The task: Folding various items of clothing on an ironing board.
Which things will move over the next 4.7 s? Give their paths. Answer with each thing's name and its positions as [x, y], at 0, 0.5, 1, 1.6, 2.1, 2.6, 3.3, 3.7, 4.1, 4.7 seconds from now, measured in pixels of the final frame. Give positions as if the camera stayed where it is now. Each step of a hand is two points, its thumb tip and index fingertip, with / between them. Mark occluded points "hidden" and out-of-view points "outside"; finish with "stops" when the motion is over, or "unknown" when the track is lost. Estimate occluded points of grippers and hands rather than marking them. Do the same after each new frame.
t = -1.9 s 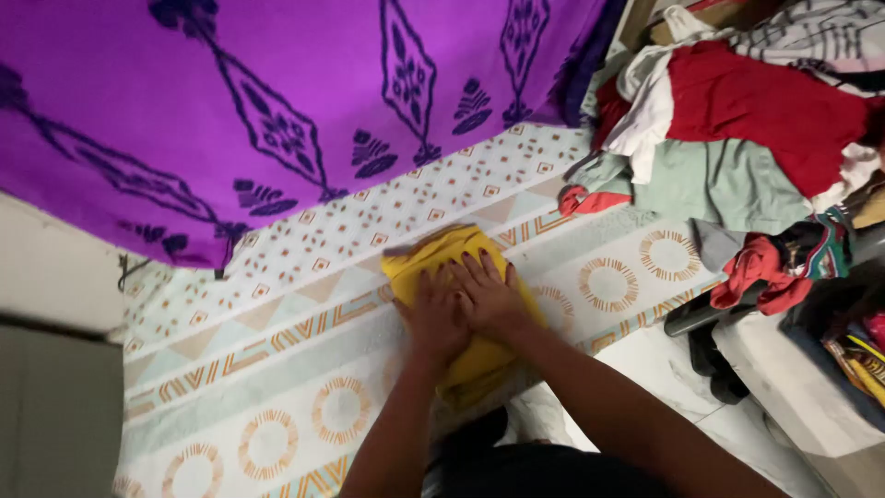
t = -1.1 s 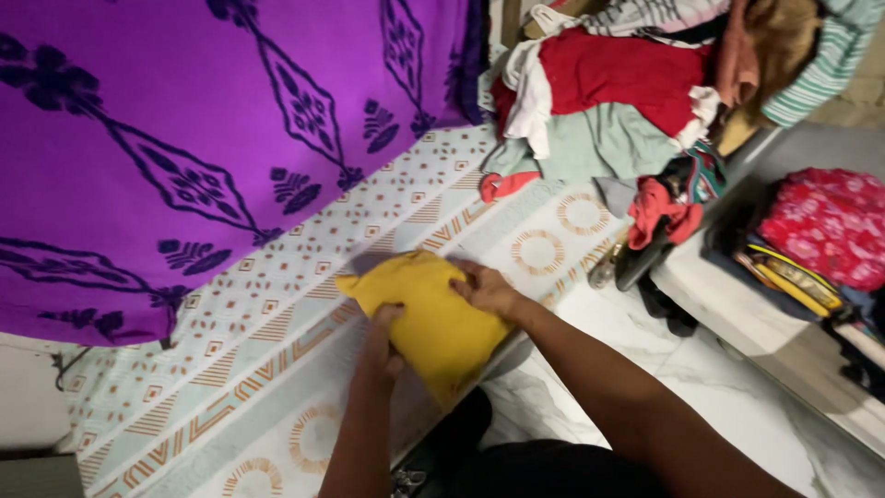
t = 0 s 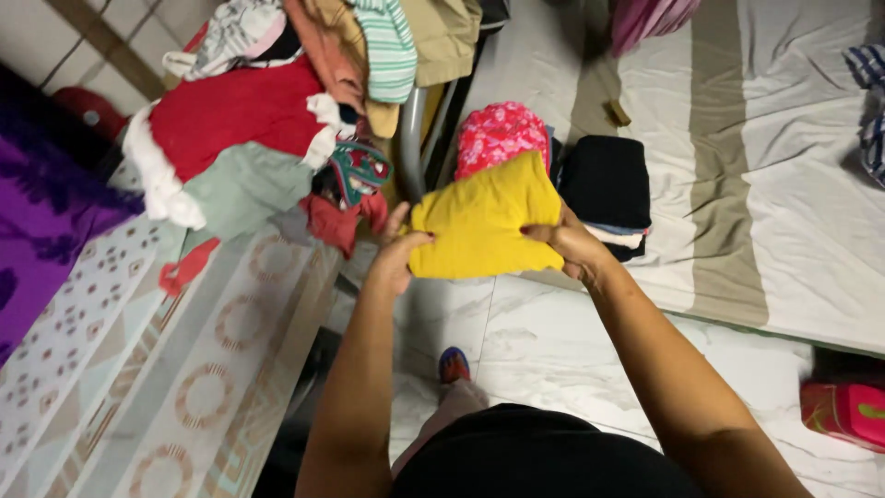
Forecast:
folded yellow garment: [484, 221] [536, 162] [558, 129] [537, 143] [568, 177] stops
white tank top: [152, 173] [152, 173] [152, 173] [152, 173] [152, 173] [152, 173] [172, 218] [169, 240] [256, 253] [225, 258]
left hand: [426, 235]/[412, 204] [490, 161]/[498, 137] [515, 126]/[518, 101] [529, 167]/[525, 138] [498, 136]/[487, 128] [366, 197]/[352, 186] [227, 253]/[170, 245] [186, 258]/[160, 256] [257, 329]/[260, 289] [191, 255]/[185, 256]
right hand: [525, 231]/[524, 195] [569, 170]/[583, 129] [590, 134]/[616, 95] [555, 161]/[548, 133] [506, 120]/[494, 117] [373, 175]/[358, 168] [279, 197]/[268, 192] [208, 210]/[205, 207] [194, 216]/[190, 221] [256, 317]/[273, 307]

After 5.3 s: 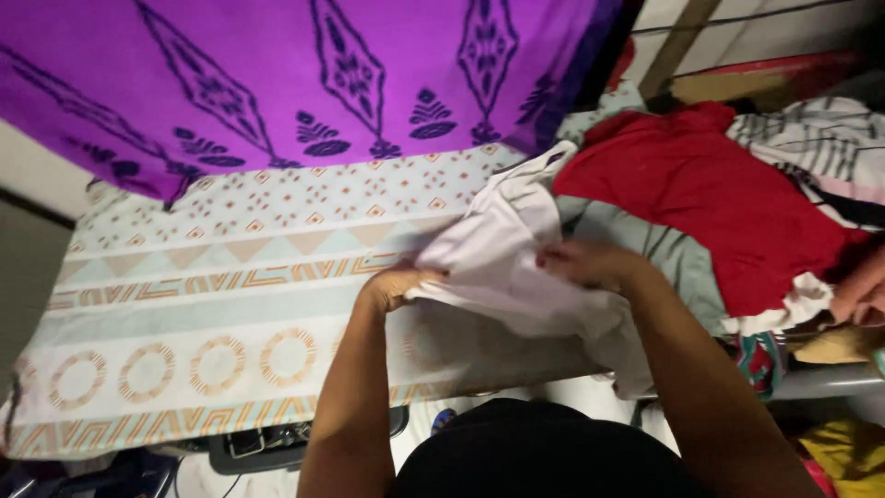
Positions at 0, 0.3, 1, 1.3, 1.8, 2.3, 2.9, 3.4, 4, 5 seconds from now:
white tank top: [505, 256] [496, 256] [478, 266] [479, 258] [391, 217] [402, 246] [432, 251] [446, 247] [391, 216] [397, 255]
left hand: [433, 258]/[435, 249] [440, 260]/[445, 247] [412, 276]/[406, 281] [382, 279]/[361, 282] [262, 221]/[270, 211] [367, 263]/[355, 265] [383, 271]/[383, 266] [354, 240]/[361, 240] [291, 244]/[265, 235] [334, 295]/[333, 304]
right hand: [537, 256]/[531, 250] [509, 266]/[528, 266] [500, 261]/[499, 244] [557, 172]/[561, 168] [487, 132]/[502, 108] [424, 299]/[424, 285] [519, 259]/[519, 246] [538, 218]/[539, 204] [565, 211]/[555, 196] [565, 257]/[578, 266]

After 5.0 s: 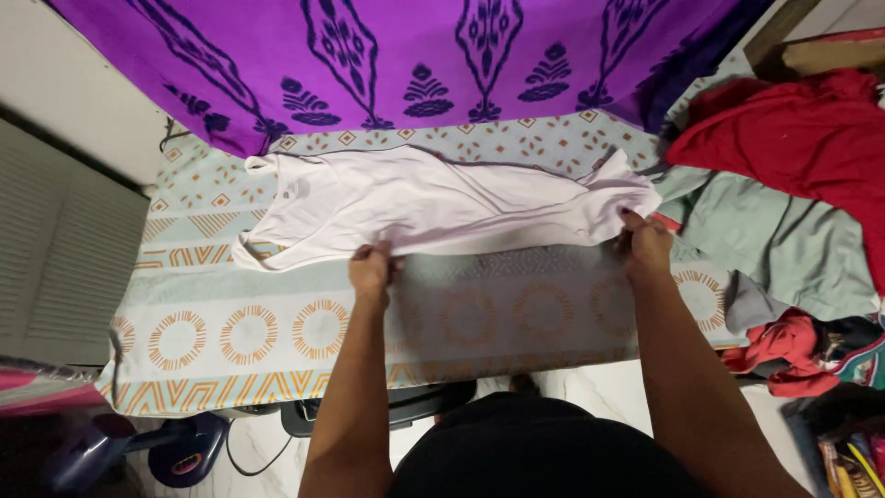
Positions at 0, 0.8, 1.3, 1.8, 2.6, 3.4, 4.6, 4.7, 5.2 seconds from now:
white tank top: [449, 205] [457, 211] [462, 224] [475, 234] [454, 260] [456, 226] [467, 231] [466, 228] [469, 239]
left hand: [387, 241]/[387, 251] [376, 261]/[368, 257] [404, 276]/[392, 281] [395, 254]/[365, 247] [393, 188]/[384, 166] [363, 168]/[356, 159] [391, 176]/[382, 163] [376, 168]/[371, 157] [380, 209]/[366, 179]
right hand: [624, 212]/[637, 221] [707, 226]/[702, 232] [640, 274]/[654, 277] [680, 253]/[683, 246] [595, 164]/[610, 161] [669, 118]/[682, 116] [662, 108]/[657, 101] [658, 98]/[659, 95] [657, 108]/[657, 99]

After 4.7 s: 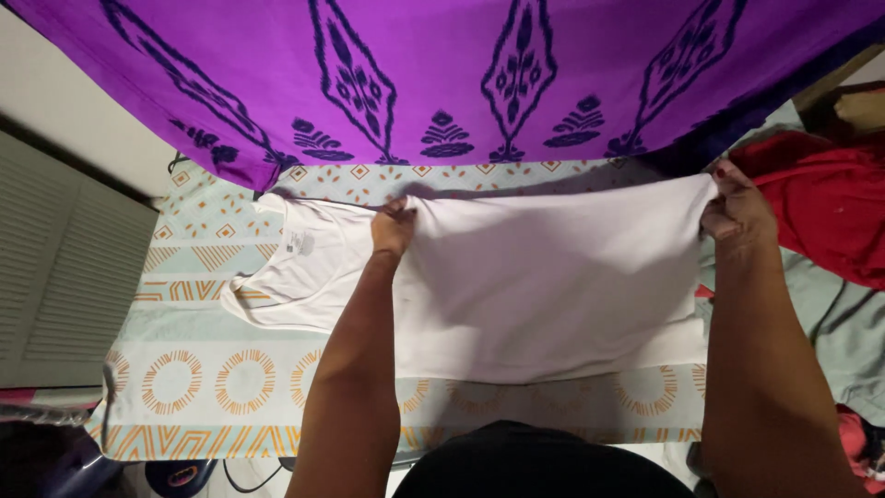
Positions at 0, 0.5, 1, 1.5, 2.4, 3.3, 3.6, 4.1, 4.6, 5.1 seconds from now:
white tank top: [498, 284] [500, 295] [513, 204] [508, 246] [518, 287] [492, 283] [488, 285] [495, 284] [496, 286] [504, 289]
left hand: [412, 210]/[407, 199] [411, 253]/[400, 220] [340, 178]/[336, 133] [365, 317]/[382, 280] [389, 326]/[380, 298] [327, 293]/[277, 287] [306, 284]/[294, 279] [242, 288]/[209, 273] [279, 314]/[249, 282] [287, 314]/[263, 289]
right hand: [722, 171]/[723, 170] [719, 182]/[720, 171] [795, 121]/[808, 110] [699, 310]/[704, 298] [715, 337]/[719, 318] [436, 359]/[422, 324] [423, 353]/[410, 318] [445, 337]/[435, 304] [430, 331]/[425, 288] [350, 293]/[325, 283]

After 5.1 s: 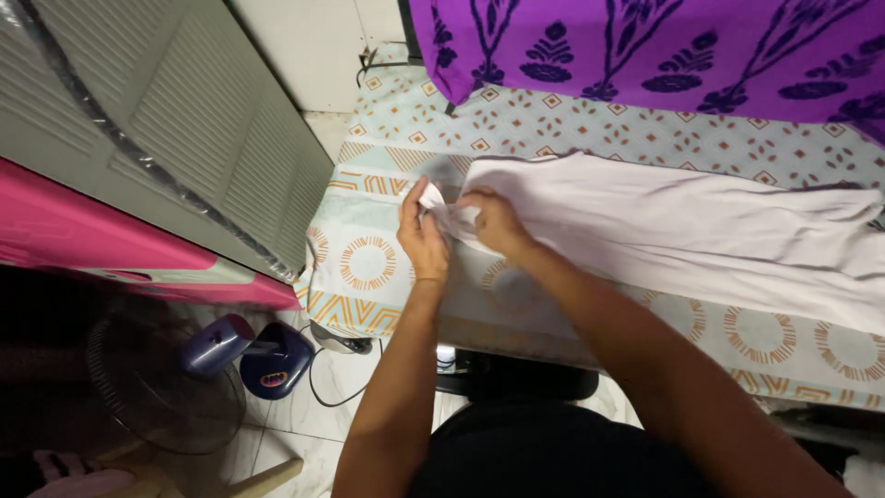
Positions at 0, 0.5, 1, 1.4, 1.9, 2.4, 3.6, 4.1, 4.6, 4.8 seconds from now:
white tank top: [657, 232] [646, 239] [642, 240] [644, 236] [632, 231] [649, 234] [625, 263] [639, 269] [621, 270] [624, 271]
left hand: [434, 214]/[426, 181] [436, 220]/[395, 177] [417, 219]/[399, 185] [407, 219]/[381, 200] [375, 213]/[339, 198] [495, 259]/[511, 222] [492, 212]/[497, 188] [477, 209]/[470, 201] [408, 182]/[408, 156] [563, 216]/[560, 185]
right hand: [482, 215]/[462, 199] [472, 210]/[482, 207] [490, 196]/[485, 187] [493, 201]/[493, 197] [488, 242]/[497, 221] [673, 296]/[688, 267] [665, 249]/[651, 236] [550, 224]/[537, 208] [618, 211]/[604, 196] [679, 230]/[675, 206]

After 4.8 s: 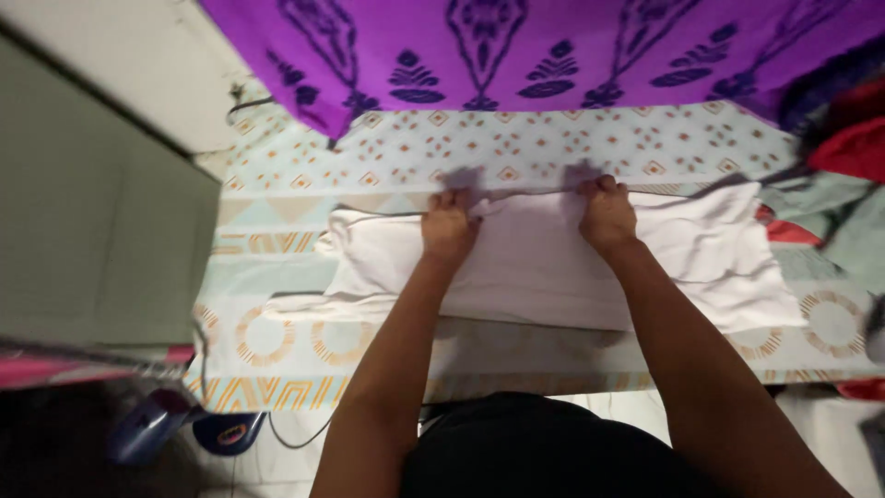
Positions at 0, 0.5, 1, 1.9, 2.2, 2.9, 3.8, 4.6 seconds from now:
white tank top: [546, 260] [534, 270] [542, 285] [549, 287] [556, 288] [550, 288] [570, 274] [538, 271]
left hand: [473, 221]/[463, 189] [480, 210]/[483, 191] [469, 223]/[473, 215] [455, 281]/[460, 260] [356, 253]/[327, 230] [287, 245]/[291, 233] [509, 295]/[508, 256] [633, 251]/[636, 228]
right hand: [588, 208]/[579, 185] [636, 223]/[634, 189] [716, 251]/[714, 231] [722, 299]/[716, 283] [478, 282]/[480, 266] [484, 275]/[471, 266] [667, 275]/[674, 255] [759, 245]/[757, 229]

